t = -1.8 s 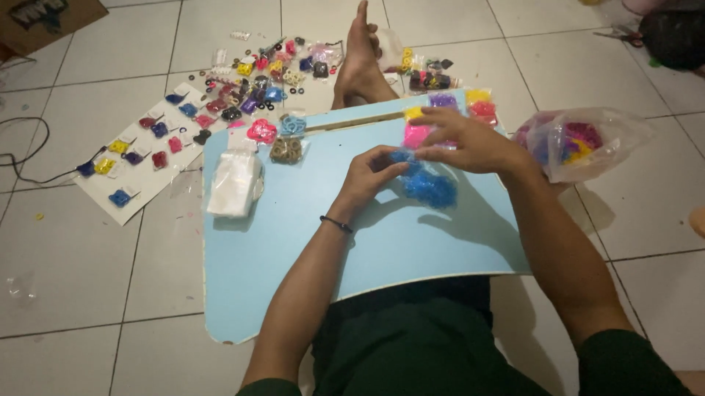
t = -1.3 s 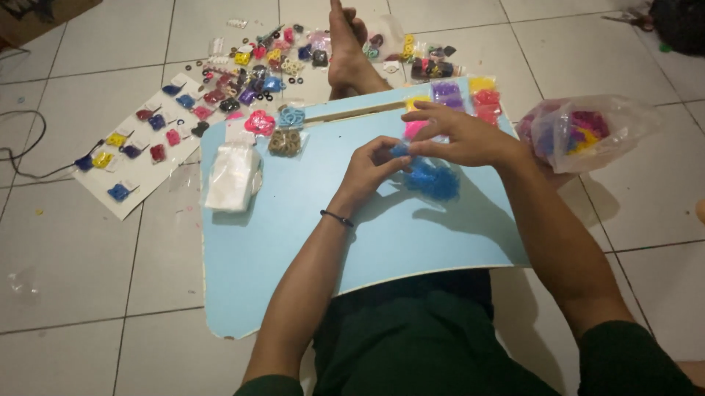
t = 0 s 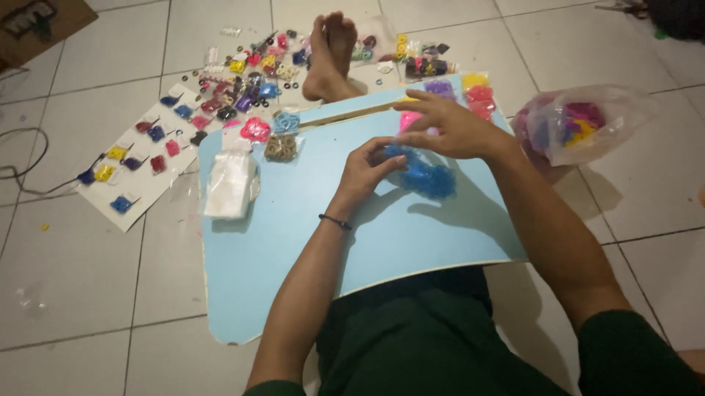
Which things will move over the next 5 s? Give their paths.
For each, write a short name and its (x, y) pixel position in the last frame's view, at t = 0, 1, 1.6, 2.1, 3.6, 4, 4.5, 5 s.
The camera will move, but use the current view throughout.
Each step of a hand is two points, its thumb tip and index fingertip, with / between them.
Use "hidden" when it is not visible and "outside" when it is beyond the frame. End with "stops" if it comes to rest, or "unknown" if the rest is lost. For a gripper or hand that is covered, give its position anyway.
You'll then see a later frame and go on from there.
left hand: (409, 162)/(404, 142) (399, 152)/(392, 135) (401, 157)/(396, 140) (398, 158)/(397, 141) (402, 154)/(397, 139) (402, 154)/(396, 139) (404, 154)/(399, 140) (401, 163)/(401, 146)
right hand: (405, 139)/(408, 144) (421, 162)/(417, 157) (442, 125)/(433, 121) (435, 110)/(420, 95) (436, 159)/(432, 152) (439, 157)/(436, 152) (442, 144)/(439, 137) (416, 136)/(413, 130)

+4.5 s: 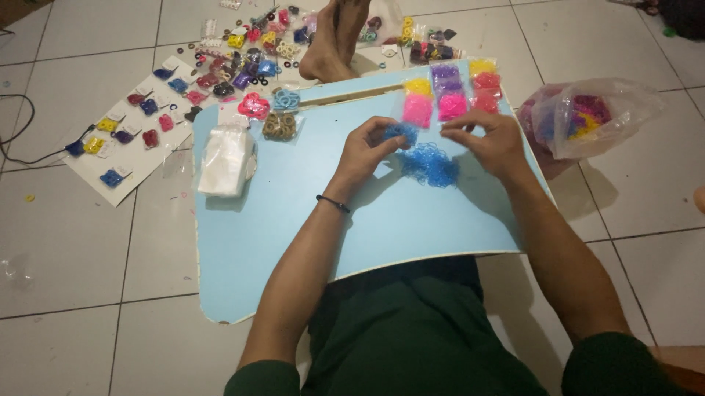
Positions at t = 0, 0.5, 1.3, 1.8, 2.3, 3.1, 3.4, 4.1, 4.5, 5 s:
small clear bag of blue rubber bands: (402, 133) (405, 138) (405, 140) (402, 140) (402, 140) (402, 136) (403, 139) (402, 138) (407, 138) (411, 147)
left hand: (408, 142)/(404, 126) (406, 150)/(406, 132) (406, 150)/(405, 132) (408, 150)/(407, 129) (409, 149)/(408, 128) (410, 149)/(410, 129) (411, 150)/(411, 131) (409, 150)/(408, 129) (381, 125)/(398, 106) (399, 143)/(414, 123)
right hand: (448, 133)/(446, 125) (422, 123)/(420, 116) (413, 121)/(420, 132) (406, 134)/(422, 135) (400, 134)/(408, 134) (406, 138)/(411, 137) (404, 143)/(412, 140) (404, 139)/(421, 136) (408, 132)/(418, 138) (399, 135)/(402, 140)

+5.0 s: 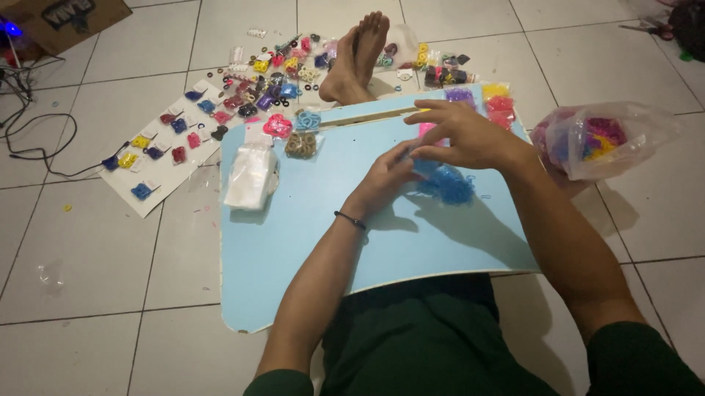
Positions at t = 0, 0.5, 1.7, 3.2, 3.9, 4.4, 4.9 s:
small clear bag of blue rubber bands: (424, 164) (422, 166) (423, 159) (405, 143) (405, 144) (396, 139) (397, 141)
pile of loose blue rubber bands: (449, 186) (449, 186) (449, 186) (449, 186) (446, 178) (431, 183) (434, 186)
left hand: (413, 160)/(427, 141) (428, 175)/(432, 164) (426, 170)/(431, 158) (413, 149)/(413, 135) (413, 148)/(413, 135) (408, 142)/(408, 140) (405, 143)/(407, 140)
right hand: (413, 152)/(416, 157) (418, 153)/(427, 158) (451, 123)/(456, 122) (452, 194)/(450, 188) (430, 211)/(454, 166) (406, 194)/(404, 167) (417, 185)/(418, 180)

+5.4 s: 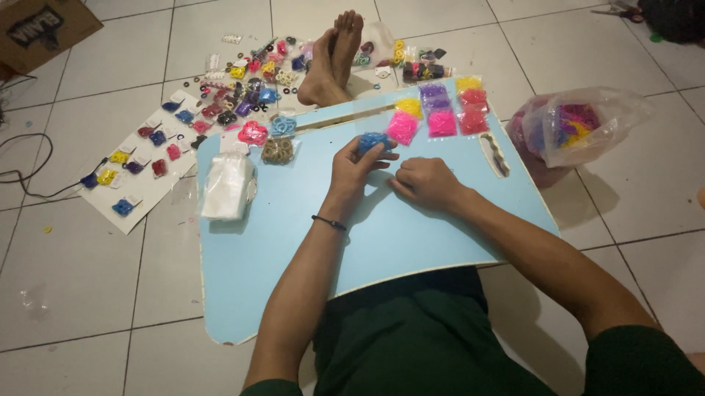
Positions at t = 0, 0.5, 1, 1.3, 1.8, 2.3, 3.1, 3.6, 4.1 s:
right hand: (389, 179)/(408, 185) (398, 177)/(404, 177) (434, 155)/(430, 147) (419, 167)/(416, 159) (424, 164)/(423, 158) (388, 196)/(391, 165) (410, 185)/(412, 169) (419, 169)/(417, 167) (428, 156)/(426, 151)

